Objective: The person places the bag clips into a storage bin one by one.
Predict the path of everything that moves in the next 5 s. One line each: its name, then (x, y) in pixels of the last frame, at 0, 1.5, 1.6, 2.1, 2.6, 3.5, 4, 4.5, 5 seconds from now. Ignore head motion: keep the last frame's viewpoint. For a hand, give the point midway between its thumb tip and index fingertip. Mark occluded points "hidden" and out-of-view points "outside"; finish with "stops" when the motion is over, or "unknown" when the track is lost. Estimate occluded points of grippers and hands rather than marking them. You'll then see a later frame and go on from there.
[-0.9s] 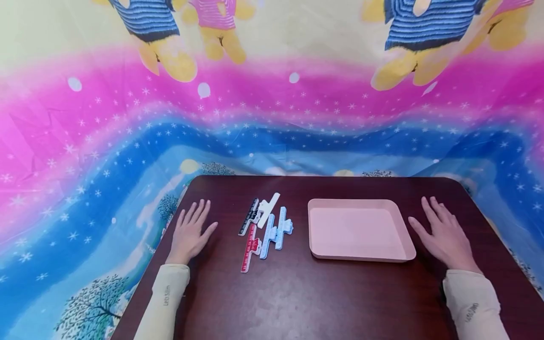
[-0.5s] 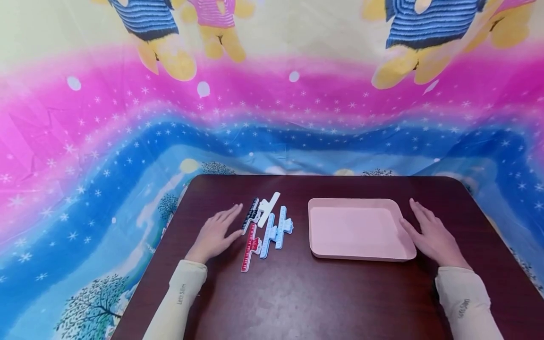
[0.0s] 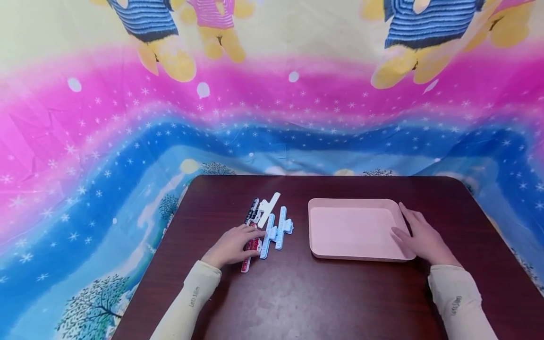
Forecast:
red bag clip: (251, 251) (259, 245) (260, 244) (265, 237) (267, 229) (263, 225) (264, 223) (270, 219) (276, 220)
left hand: (264, 245) (267, 238) (267, 237) (266, 231) (265, 229) (262, 221) (263, 218) (267, 216) (272, 216)

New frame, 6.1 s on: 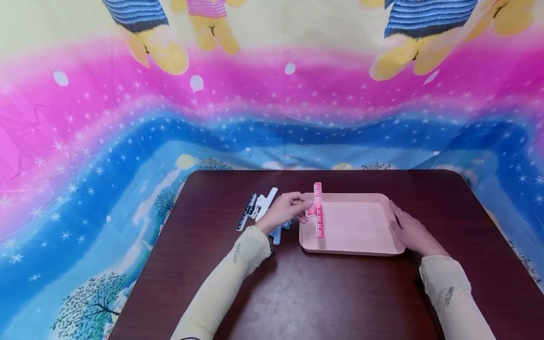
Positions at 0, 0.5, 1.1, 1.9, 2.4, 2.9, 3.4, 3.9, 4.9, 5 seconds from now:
red bag clip: (318, 211) (337, 208) (355, 206) (369, 209) (372, 217) (374, 222) (379, 224) stops
left hand: (314, 205) (336, 203) (353, 201) (367, 207) (369, 213) (371, 218) (375, 220) (377, 220) (357, 207) (346, 203)

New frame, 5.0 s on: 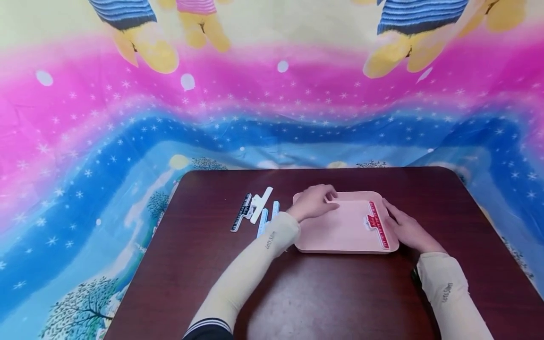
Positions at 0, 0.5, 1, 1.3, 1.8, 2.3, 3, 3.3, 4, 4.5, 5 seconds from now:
light blue bag clip: (275, 211) (275, 211) (276, 222) (276, 222) (278, 217) (281, 213) (287, 204) (285, 203) (286, 201) (289, 203) (295, 205)
left hand: (341, 202) (289, 205) (288, 224) (289, 222) (289, 214) (286, 206) (285, 202) (284, 200) (283, 196) (285, 198) (292, 200)

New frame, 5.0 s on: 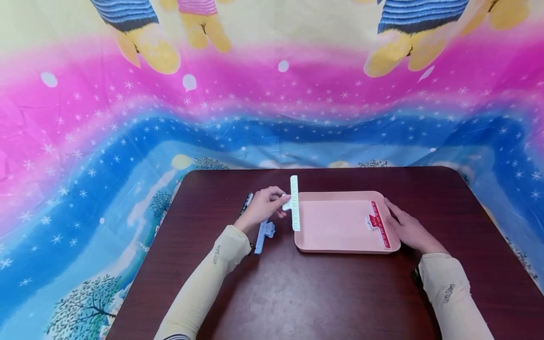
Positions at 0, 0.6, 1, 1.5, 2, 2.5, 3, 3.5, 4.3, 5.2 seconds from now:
light blue bag clip: (293, 203) (317, 205) (331, 204) (343, 205) (353, 207) (355, 213) (355, 217) (359, 220) stops
left hand: (293, 199) (316, 200) (328, 200) (340, 202) (350, 205) (352, 210) (353, 213) (356, 215) stops

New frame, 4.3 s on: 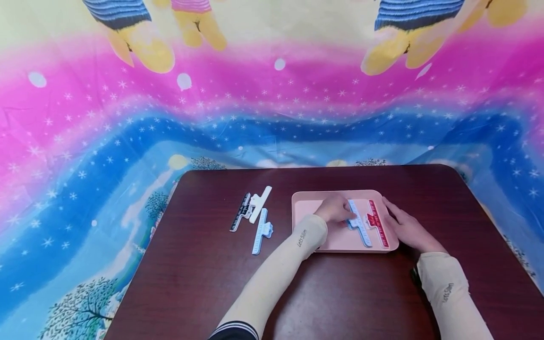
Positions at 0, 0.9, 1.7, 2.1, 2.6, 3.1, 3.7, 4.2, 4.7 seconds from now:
light blue bag clip: (262, 230) (262, 230) (262, 230) (262, 230) (262, 230) (262, 230) (262, 229) (265, 227) (272, 222)
left hand: (355, 219) (358, 216) (354, 206) (331, 193) (290, 198) (275, 225) (274, 231) (275, 224) (275, 219)

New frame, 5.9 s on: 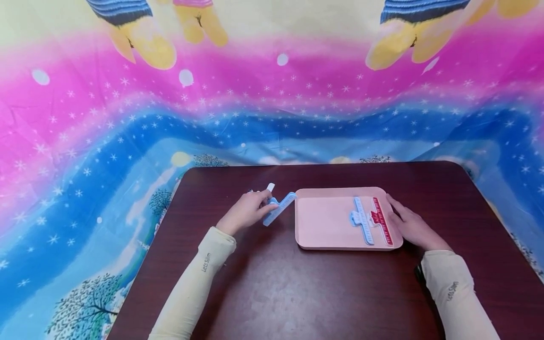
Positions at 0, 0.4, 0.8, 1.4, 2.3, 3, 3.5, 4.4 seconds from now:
light blue bag clip: (278, 208) (281, 207) (282, 203) (286, 201) (300, 203) (316, 203) (326, 204) (334, 202)
left hand: (278, 207) (279, 204) (278, 200) (283, 202) (296, 203) (312, 201) (321, 202) (330, 200)

